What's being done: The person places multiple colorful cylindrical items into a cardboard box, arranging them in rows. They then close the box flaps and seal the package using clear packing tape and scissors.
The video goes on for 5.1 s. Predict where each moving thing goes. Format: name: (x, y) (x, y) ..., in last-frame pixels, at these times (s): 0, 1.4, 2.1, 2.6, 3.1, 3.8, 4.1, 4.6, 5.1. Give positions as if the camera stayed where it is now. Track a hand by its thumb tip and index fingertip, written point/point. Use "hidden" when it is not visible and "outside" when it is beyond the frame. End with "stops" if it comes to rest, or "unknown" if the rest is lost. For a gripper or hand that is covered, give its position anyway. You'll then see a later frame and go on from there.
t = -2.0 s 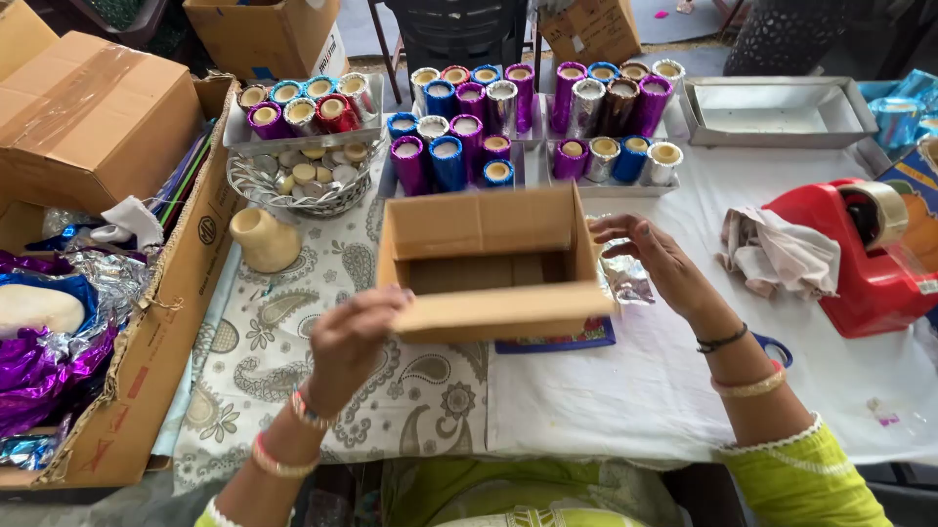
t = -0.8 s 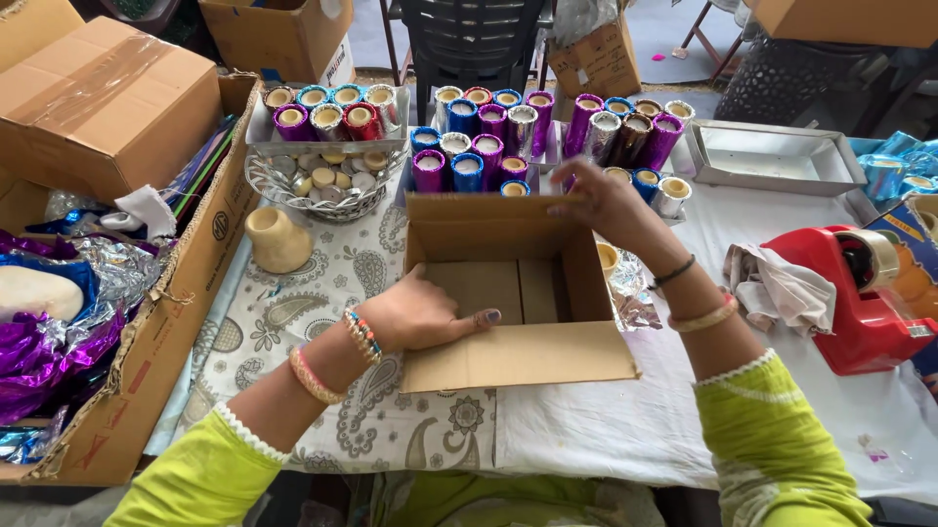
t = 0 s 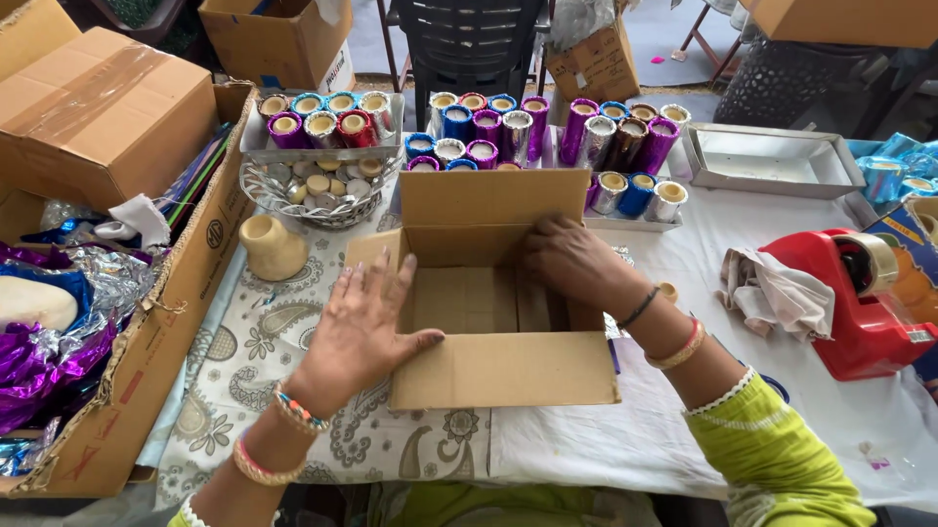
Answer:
open cardboard box: (495, 293) (494, 291) (501, 301) (515, 286) (513, 279) (508, 293) (505, 290) (508, 293) (519, 302)
left hand: (439, 337)/(407, 259) (454, 320)/(436, 224) (457, 370)/(440, 335) (464, 341)/(439, 326) (462, 336)/(441, 321) (431, 233)/(424, 224) (474, 99)/(468, 86) (488, 37)/(486, 33) (494, 120)/(506, 102)
right hand: (537, 267)/(523, 259) (530, 294)/(537, 212) (536, 250)/(557, 227) (563, 230)/(561, 221) (540, 260)/(547, 209) (524, 275)/(550, 207) (524, 278)/(550, 211) (522, 280)/(552, 209) (519, 286)/(552, 218)

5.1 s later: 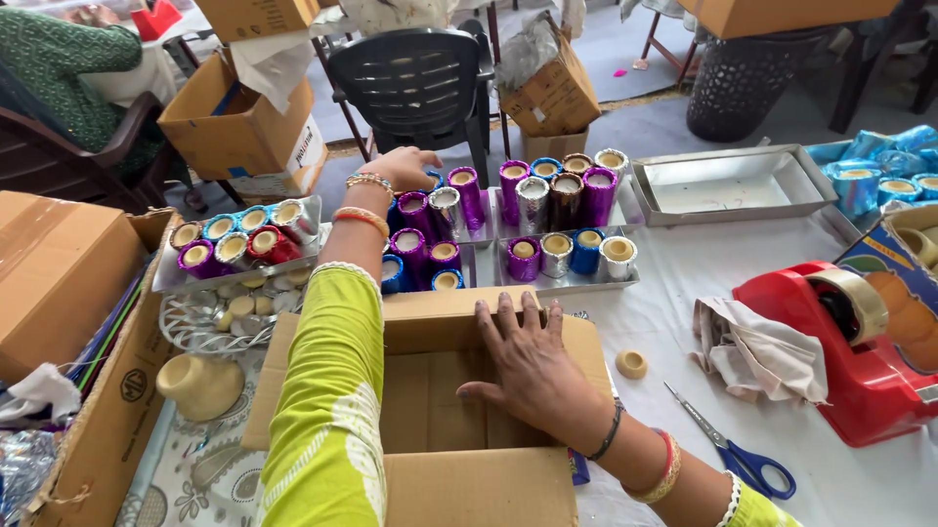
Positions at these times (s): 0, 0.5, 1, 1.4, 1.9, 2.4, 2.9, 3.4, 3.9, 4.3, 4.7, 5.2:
open cardboard box: (462, 410) (463, 406) (447, 418) (443, 428) (444, 434) (444, 428) (435, 414) (450, 417) (462, 416) (436, 415) (427, 421) (426, 432)
blue foil cylinder with tan top: (428, 178) (431, 177) (417, 125) (488, 335) (513, 359) (514, 353) (515, 352) (508, 344) stops
purple foil cylinder with tan top: (467, 196) (467, 196) (467, 196) (467, 196) (467, 196) (467, 196) (467, 196) (467, 196) (473, 190) (455, 127) (454, 349) (493, 400)
left hand: (430, 188)/(441, 165) (432, 192)/(441, 166) (416, 123)/(414, 67) (480, 334)/(512, 265) (502, 373)/(539, 319) (490, 379)/(521, 310) (409, 223)/(408, 199) (478, 182)/(468, 151) (474, 172)/(464, 141) (453, 105)/(424, 61) (458, 347)/(468, 290) (491, 408)/(508, 346)
right hand: (460, 390)/(487, 303) (458, 386)/(482, 297) (517, 310)/(498, 294) (526, 297)/(512, 292) (524, 289)/(514, 294) (528, 290)/(511, 292) (494, 343)/(497, 305) (513, 290)/(503, 303) (514, 283)/(500, 301) (513, 285)/(500, 304) (510, 290)/(497, 307) (507, 289)/(497, 306)

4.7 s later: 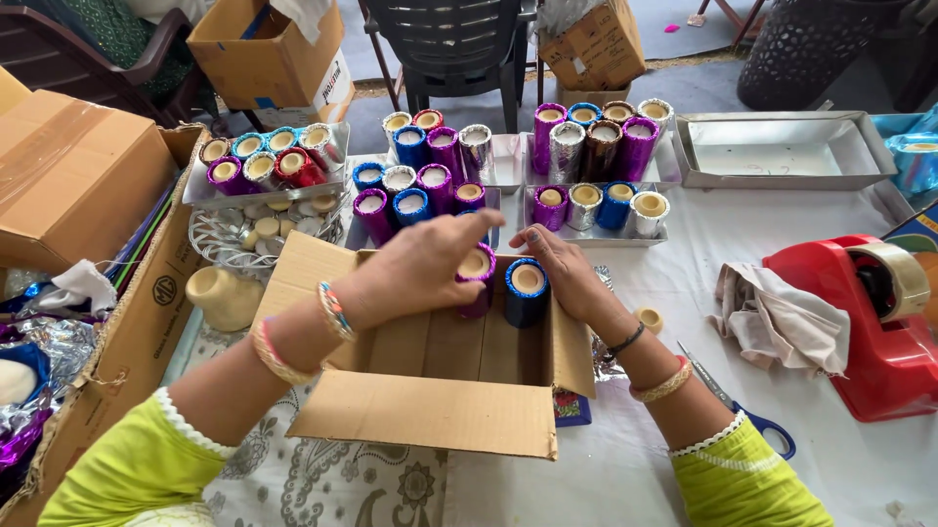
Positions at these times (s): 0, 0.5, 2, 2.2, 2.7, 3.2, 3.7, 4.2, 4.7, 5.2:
purple foil cylinder with tan top: (473, 280) (507, 329) (525, 325) stops
silver foil cylinder with white top: (476, 151) (476, 151) (482, 144) (490, 105) (421, 323) (451, 345) (509, 373) (503, 379) (524, 368) (524, 368)
left hand: (477, 279)/(493, 222) (504, 338)/(527, 280) (484, 144)/(493, 112) (486, 105)/(491, 52) (426, 339)/(434, 283) (445, 359)/(460, 314) (490, 395)/(520, 357) (495, 372)/(545, 375) (479, 383)/(552, 347) (432, 122)/(439, 95)
right hand: (534, 230)/(517, 249) (531, 229)/(517, 248) (533, 231)/(517, 251) (537, 229)/(519, 239) (534, 247)/(512, 238) (571, 195)/(524, 227) (552, 246)/(544, 256) (553, 246)/(542, 252) (574, 230)/(551, 255) (527, 293)/(521, 256)

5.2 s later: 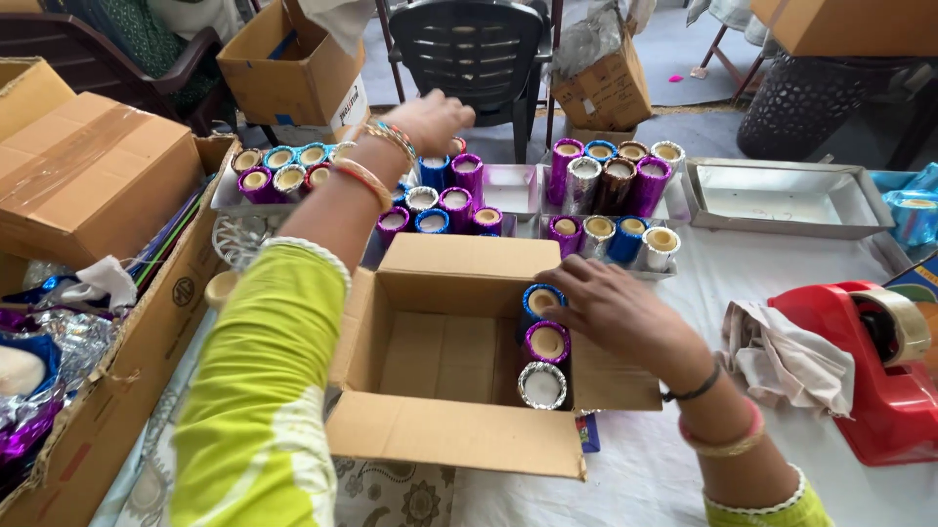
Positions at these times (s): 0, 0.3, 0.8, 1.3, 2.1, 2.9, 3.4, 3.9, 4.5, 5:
open cardboard box: (462, 356) (473, 366) (468, 369) (462, 374) (462, 370) (466, 378) (459, 371) (457, 375) (459, 371) (466, 369)
purple foil cylinder with white top: (467, 174) (474, 185) (480, 151) (495, 329) (487, 301) stops
blue foil cylinder with white top: (434, 170) (434, 170) (434, 170) (434, 170) (434, 170) (442, 174) (458, 246) (481, 353) (489, 342) (489, 342)
left hand: (459, 151)/(466, 127) (465, 195)/(479, 165) (457, 160)/(476, 116) (475, 335)/(505, 307) (445, 264)/(490, 229) (453, 165)/(440, 125) (457, 245)/(466, 179) (458, 361)/(508, 328) (477, 291)/(499, 268) (452, 166)/(472, 140)
right hand: (548, 319)/(543, 283) (543, 294)/(536, 277) (546, 280)/(539, 279) (543, 284)/(536, 279) (542, 283)/(536, 279) (542, 280)/(538, 280) (538, 279)/(533, 279) (537, 281)/(533, 279) (537, 282)/(532, 281) (544, 278)/(539, 280)

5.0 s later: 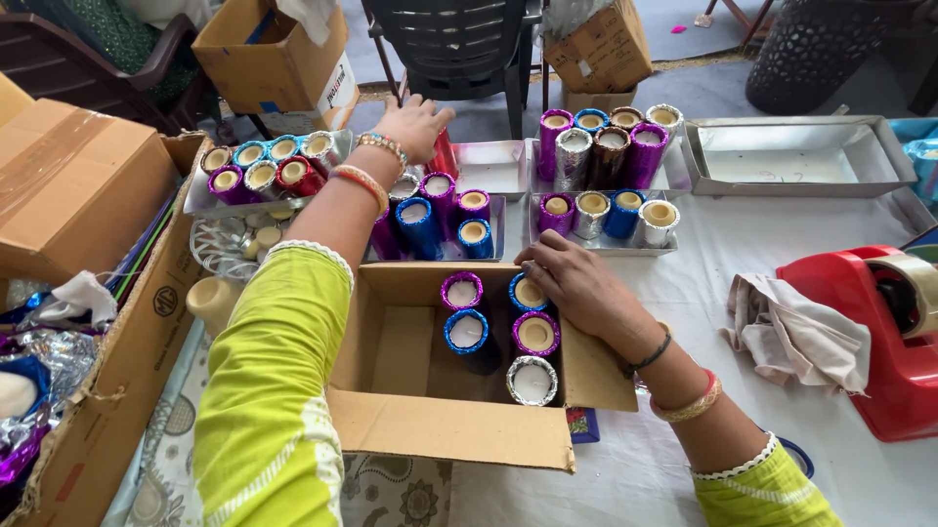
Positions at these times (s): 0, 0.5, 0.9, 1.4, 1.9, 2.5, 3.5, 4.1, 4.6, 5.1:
purple foil cylinder with white top: (462, 291) (462, 291) (462, 291) (462, 291) (462, 291) (462, 291) (470, 285) (469, 285) (484, 282) (478, 286)
red foil cylinder: (443, 152) (443, 152) (442, 154) (441, 88) (432, 363) (454, 384) (471, 373) stops
left hand: (431, 147)/(450, 117) (422, 143)/(453, 117) (421, 144)/(446, 119) (424, 79)/(430, 50) (424, 379)/(454, 317) (428, 394)/(463, 361) (463, 297)/(462, 297) (443, 285)/(441, 281) (482, 275)/(500, 301) (473, 326)/(471, 328)

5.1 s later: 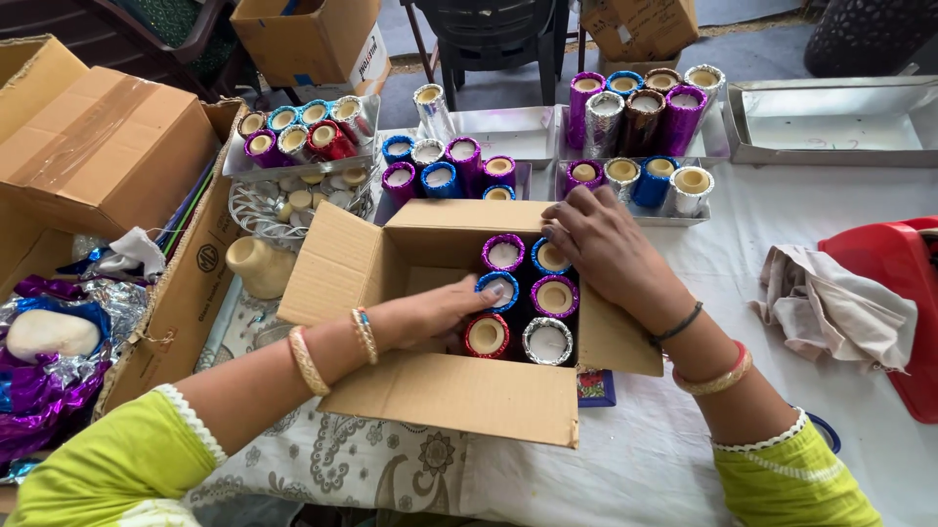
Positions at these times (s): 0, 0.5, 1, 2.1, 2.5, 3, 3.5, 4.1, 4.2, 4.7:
open cardboard box: (469, 325) (467, 318) (467, 318) (467, 318) (467, 318) (467, 318) (467, 318) (476, 312) (476, 312) (485, 313)
silver foil cylinder with tan top: (434, 113) (434, 113) (434, 113) (430, 119) (419, 129) (459, 265) (474, 265) stops
left hand: (497, 294)/(496, 297) (501, 292)/(507, 304) (475, 271)/(454, 294) (439, 102)/(433, 81) (421, 118)/(408, 40) (449, 274)/(473, 227) (454, 278)/(489, 228) (450, 133)/(451, 107) (475, 136)/(474, 107) (479, 170)/(474, 141)
right hand: (548, 233)/(547, 228) (505, 280)/(491, 249) (506, 278)/(490, 246) (510, 277)/(493, 243) (512, 280)/(496, 246) (509, 281)/(497, 231) (515, 282)/(495, 232) (543, 242)/(531, 219) (557, 227)/(548, 213) (555, 227)/(551, 209)

